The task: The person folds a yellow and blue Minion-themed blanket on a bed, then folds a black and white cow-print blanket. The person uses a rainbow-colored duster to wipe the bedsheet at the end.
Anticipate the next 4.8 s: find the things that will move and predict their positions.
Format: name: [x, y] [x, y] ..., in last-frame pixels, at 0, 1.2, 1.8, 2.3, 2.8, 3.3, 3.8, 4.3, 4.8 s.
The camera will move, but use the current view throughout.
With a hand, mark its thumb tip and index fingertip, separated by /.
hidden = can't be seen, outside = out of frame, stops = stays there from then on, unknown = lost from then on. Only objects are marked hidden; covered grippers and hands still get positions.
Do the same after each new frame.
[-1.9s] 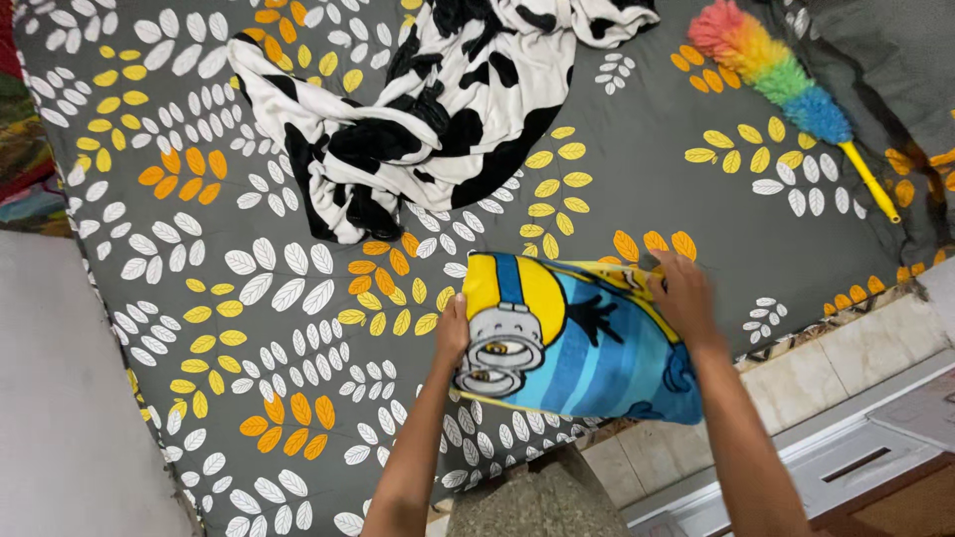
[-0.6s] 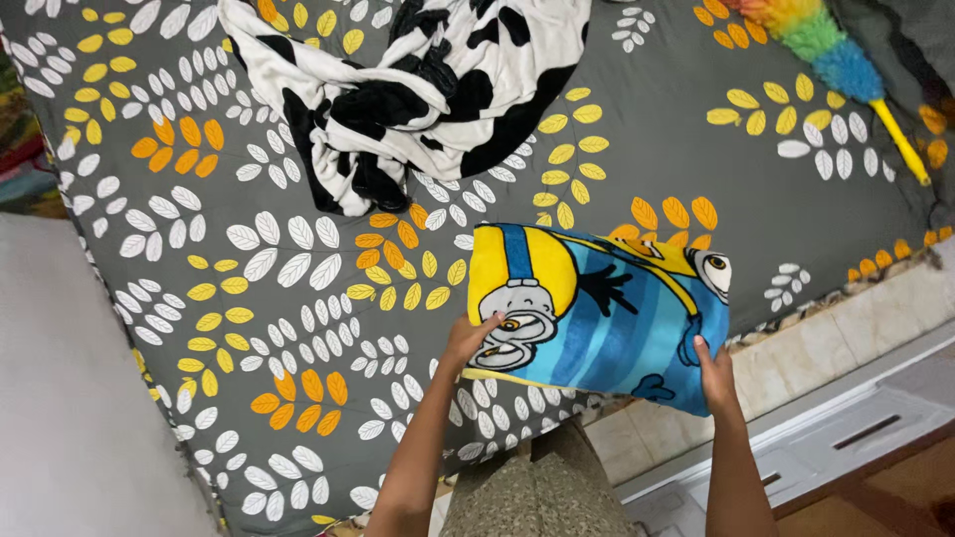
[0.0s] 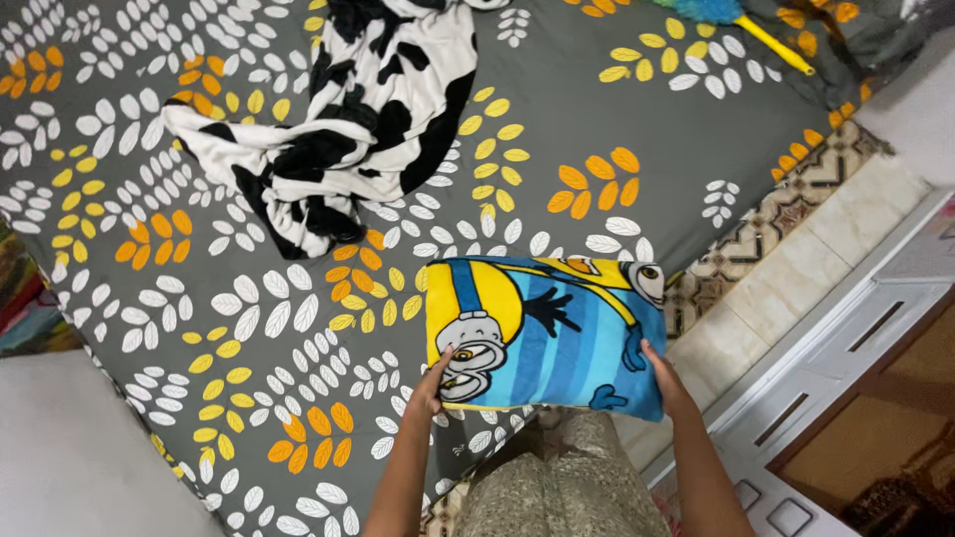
yellow and blue Minion blanket: [543, 337] [926, 203] outside outside outside outside outside outside outside
left hand: [454, 349]/[466, 357] [699, 183]/[683, 183] outside outside outside outside outside outside outside
right hand: [643, 341]/[632, 350] outside outside outside outside outside outside outside outside

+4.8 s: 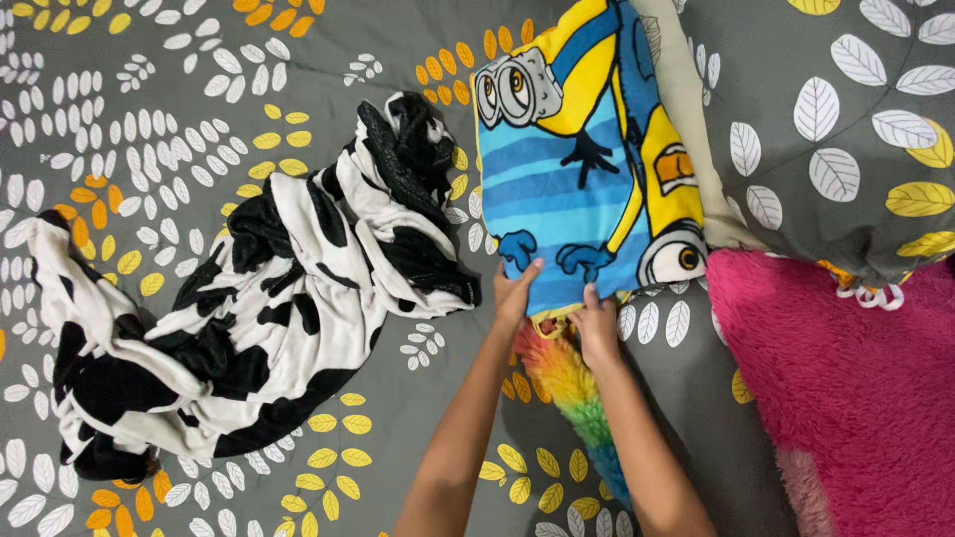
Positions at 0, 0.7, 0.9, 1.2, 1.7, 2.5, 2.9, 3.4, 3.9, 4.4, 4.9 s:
yellow and blue Minion blanket: [591, 167] [604, 204] stops
black and white cow-print blanket: [261, 310] [261, 310] [261, 310] [289, 300] [297, 338] [295, 435] [293, 499] outside outside [294, 351] [300, 340]
left hand: [538, 261]/[526, 252] [462, 328]/[445, 299] [411, 348]/[409, 319] [365, 363]/[365, 349] [443, 530]/[449, 517] [342, 478]/[357, 457] outside/[407, 527] outside [251, 515]/[279, 494] [161, 428]/[160, 372] [279, 492]/[289, 478]
right hand: [584, 284]/[583, 280] [567, 416]/[582, 384] [587, 481]/[605, 441] [559, 494]/[567, 457] [428, 450]/[428, 415] outside outside outside outside outside outside/[412, 529]

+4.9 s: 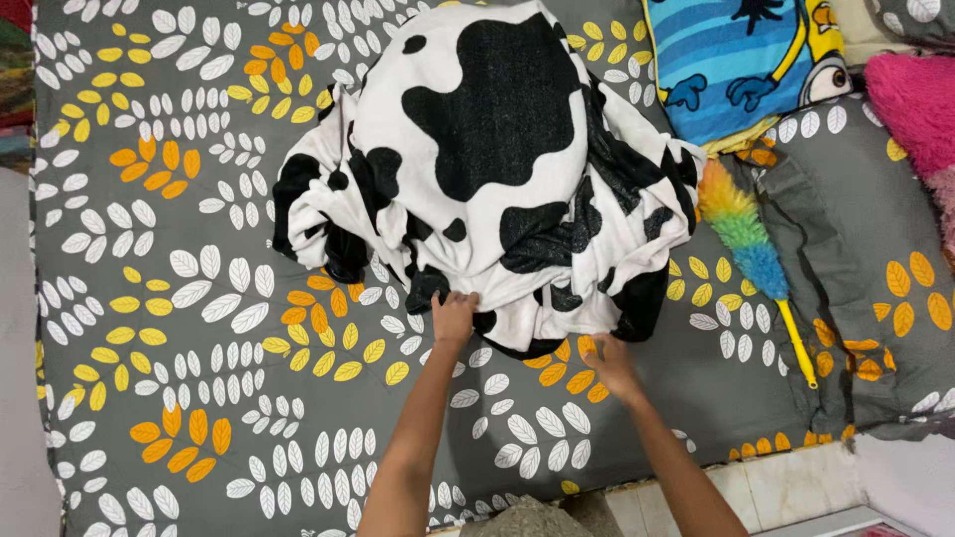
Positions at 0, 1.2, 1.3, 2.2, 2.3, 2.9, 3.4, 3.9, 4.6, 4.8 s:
black and white cow-print blanket: [489, 186] [560, 360] [551, 378] [407, 437] [415, 436] [381, 511] [361, 490] [304, 531] outside outside
left hand: [468, 310]/[474, 301] [542, 413]/[535, 394] [535, 401]/[546, 384] [184, 451]/[218, 429] [200, 465]/[232, 446] outside/[346, 510] [309, 490]/[347, 472] [222, 368]/[236, 365] [2, 457]/[42, 434] outside/[20, 440]
right hand: [582, 350]/[591, 331] outside/[679, 510] outside/[679, 527] outside outside outside outside outside outside outside

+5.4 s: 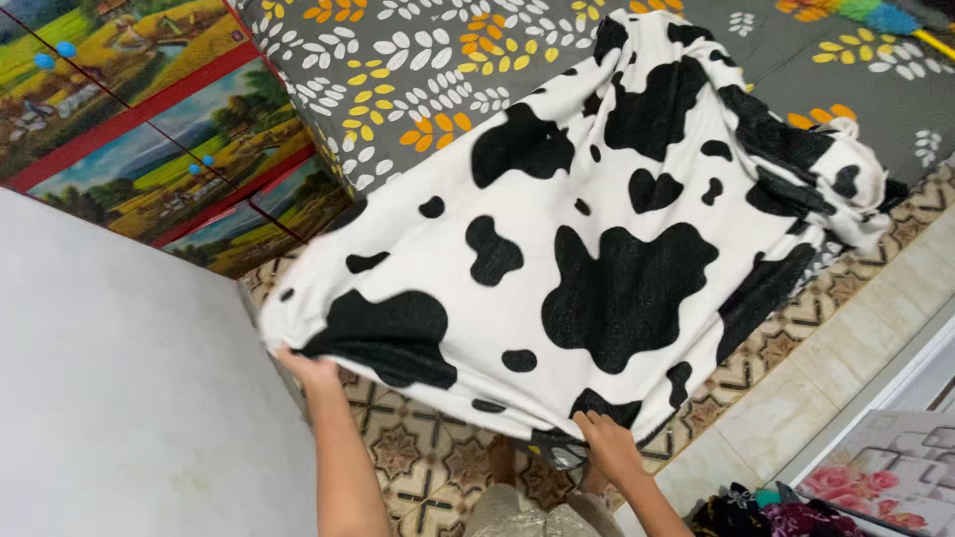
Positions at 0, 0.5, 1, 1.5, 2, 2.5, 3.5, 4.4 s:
black and white cow-print blanket: [582, 239] [570, 248] [564, 247] [557, 239] [568, 234] [560, 243] [553, 260] [574, 236]
left hand: [276, 336]/[287, 314] [494, 452]/[500, 402] [487, 436]/[488, 436] [460, 422]/[462, 426] [461, 380]/[437, 358] [439, 478]/[437, 472] [482, 440]/[482, 424] [693, 373]/[687, 327]
right hand: [589, 447]/[578, 419] [508, 435]/[507, 416] [617, 394]/[585, 381] [691, 336]/[687, 335] [707, 351]/[703, 345] [650, 311]/[662, 319] [603, 483]/[613, 475] [693, 346]/[758, 332]

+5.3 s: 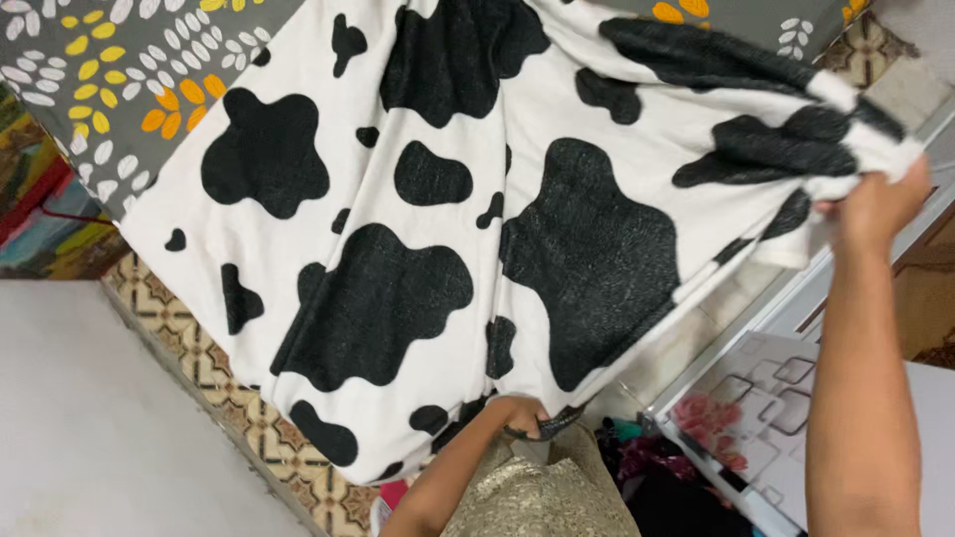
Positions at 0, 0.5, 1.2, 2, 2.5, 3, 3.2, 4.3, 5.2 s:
black and white cow-print blanket: [448, 216] [423, 188] [420, 189] [444, 212] [399, 208] [471, 167] [473, 155] [478, 77] [504, 85]
left hand: [536, 441]/[543, 433] [474, 264]/[485, 255] [520, 316]/[523, 298] [622, 237]/[615, 234] [685, 164]/[625, 131] [627, 101]/[621, 75] [642, 71]/[635, 60] outside/[556, 7] outside
right hand: [872, 167]/[882, 142] outside [837, 5]/outside [807, 205]/[831, 176] [722, 302]/[715, 277] [936, 223]/[901, 197] [857, 184]/[845, 161] [824, 33]/[817, 9] outside

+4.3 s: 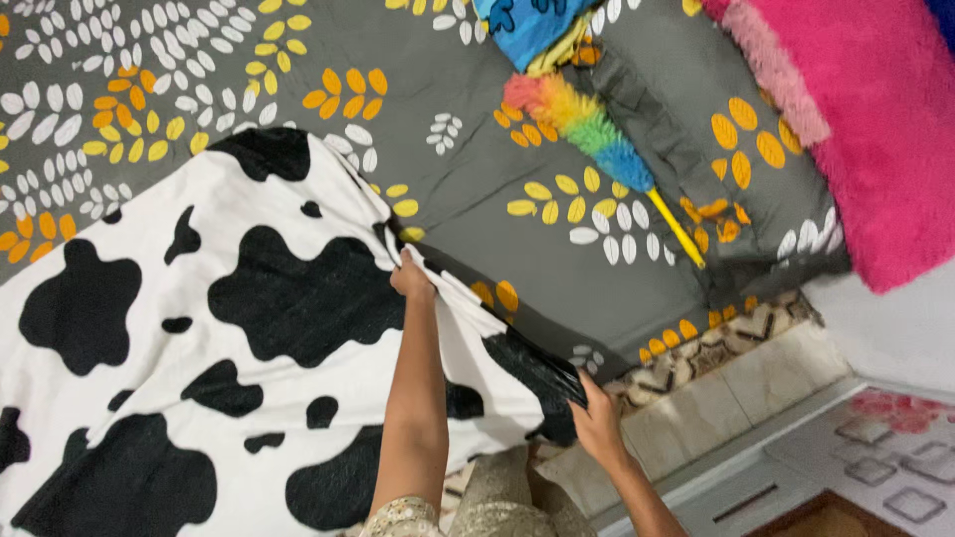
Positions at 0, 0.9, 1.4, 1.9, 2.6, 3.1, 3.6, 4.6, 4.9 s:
black and white cow-print blanket: [254, 351] [305, 341] [287, 330] [237, 307] [200, 297] [198, 227] [270, 226] [349, 249] [365, 265]
left hand: [404, 248]/[407, 257] [507, 184]/[510, 185] [480, 218]/[478, 207] [365, 186]/[348, 169] [269, 201]/[263, 186] [298, 97]/[290, 80] [396, 92]/[384, 69] [490, 137]/[487, 130] [546, 203]/[546, 181]
right hand: [573, 398]/[576, 370] [658, 329]/[669, 318] [551, 273]/[553, 244] [435, 197]/[439, 175] [341, 191]/[344, 176] [396, 116]/[400, 112] [488, 115]/[494, 107] [648, 271]/[658, 272] [676, 311]/[670, 317]

